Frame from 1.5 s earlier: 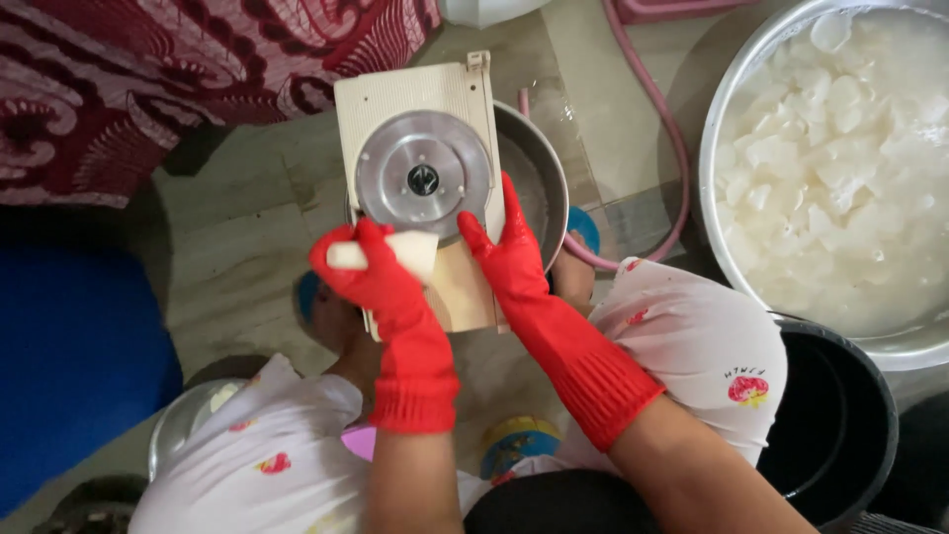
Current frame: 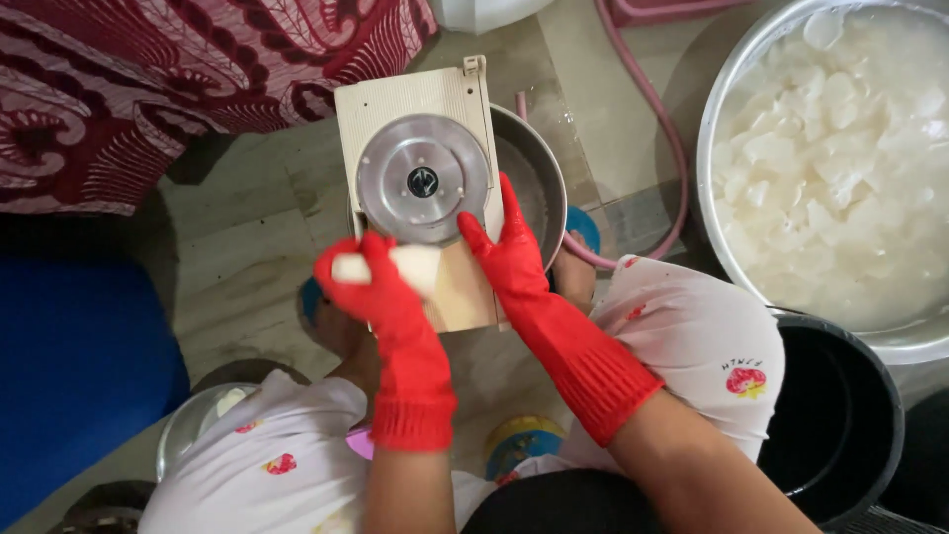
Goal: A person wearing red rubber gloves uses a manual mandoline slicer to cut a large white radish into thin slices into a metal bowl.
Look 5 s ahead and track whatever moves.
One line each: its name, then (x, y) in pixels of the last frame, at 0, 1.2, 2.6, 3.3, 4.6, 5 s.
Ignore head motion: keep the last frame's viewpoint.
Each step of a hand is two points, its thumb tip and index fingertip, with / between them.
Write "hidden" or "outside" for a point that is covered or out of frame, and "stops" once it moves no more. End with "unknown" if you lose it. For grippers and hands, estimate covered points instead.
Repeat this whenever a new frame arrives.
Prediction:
peeled white radish: (391, 268) (388, 283) (380, 240) (364, 262) (381, 280) (360, 270)
left hand: (364, 235)/(347, 246) (359, 254)/(344, 265) (313, 188)/(343, 209) (334, 234)/(332, 205) (396, 252)/(377, 246) (366, 255)/(334, 242)
right hand: (453, 207)/(498, 167) (448, 212)/(494, 171) (432, 226)/(426, 226) (397, 308)/(421, 197) (427, 254)/(409, 242) (413, 275)/(414, 239)

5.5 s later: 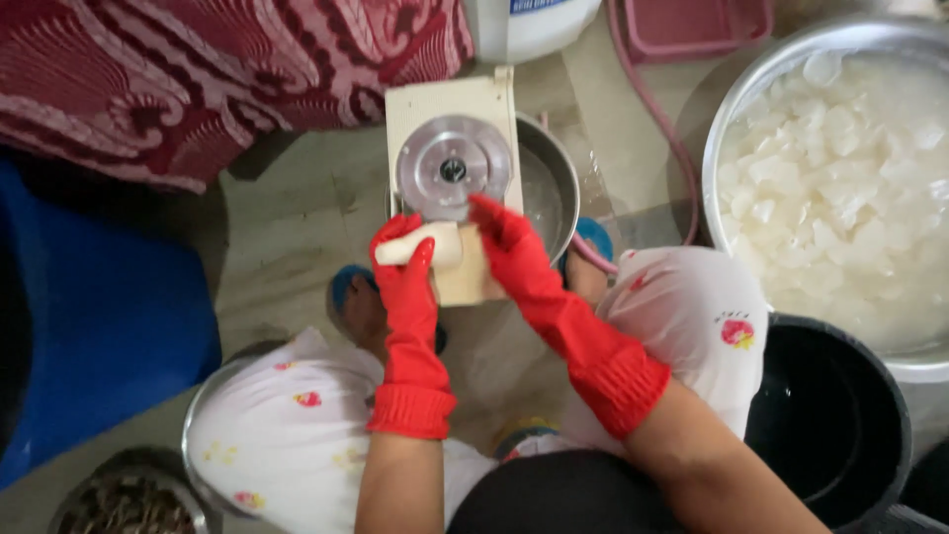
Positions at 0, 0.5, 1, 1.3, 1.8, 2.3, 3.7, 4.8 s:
peeled white radish: (421, 246) (433, 249) (435, 192) (441, 233) (447, 232) (446, 239) (450, 214) (453, 222)
left hand: (433, 238)/(403, 221) (440, 233)/(412, 229) (442, 171)/(413, 171) (448, 213)/(420, 215) (455, 213)/(426, 216) (453, 218)/(423, 220) (460, 194)/(426, 190) (464, 201)/(434, 200)
right hand: (484, 241)/(476, 200) (489, 203)/(539, 177) (487, 198)/(527, 176) (486, 191)/(528, 171) (490, 190)/(530, 167) stops

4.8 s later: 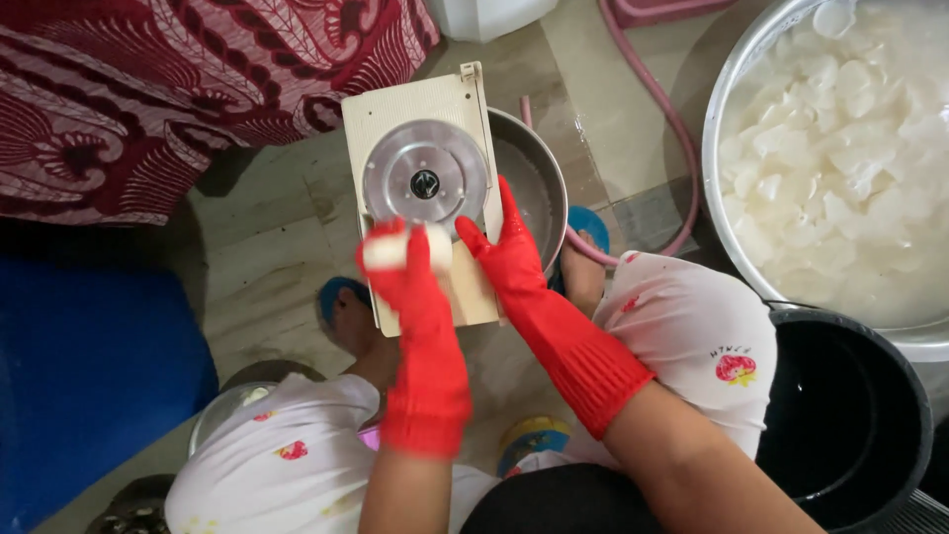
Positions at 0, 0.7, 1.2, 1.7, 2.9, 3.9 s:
peeled white radish: (409, 251) (407, 264) (408, 276) (407, 279) (415, 266) (437, 303)
left hand: (419, 226)/(385, 228) (416, 239)/(381, 245) (417, 249)/(385, 253) (420, 257)/(386, 261) (433, 280)/(392, 250) (464, 285)/(454, 291)

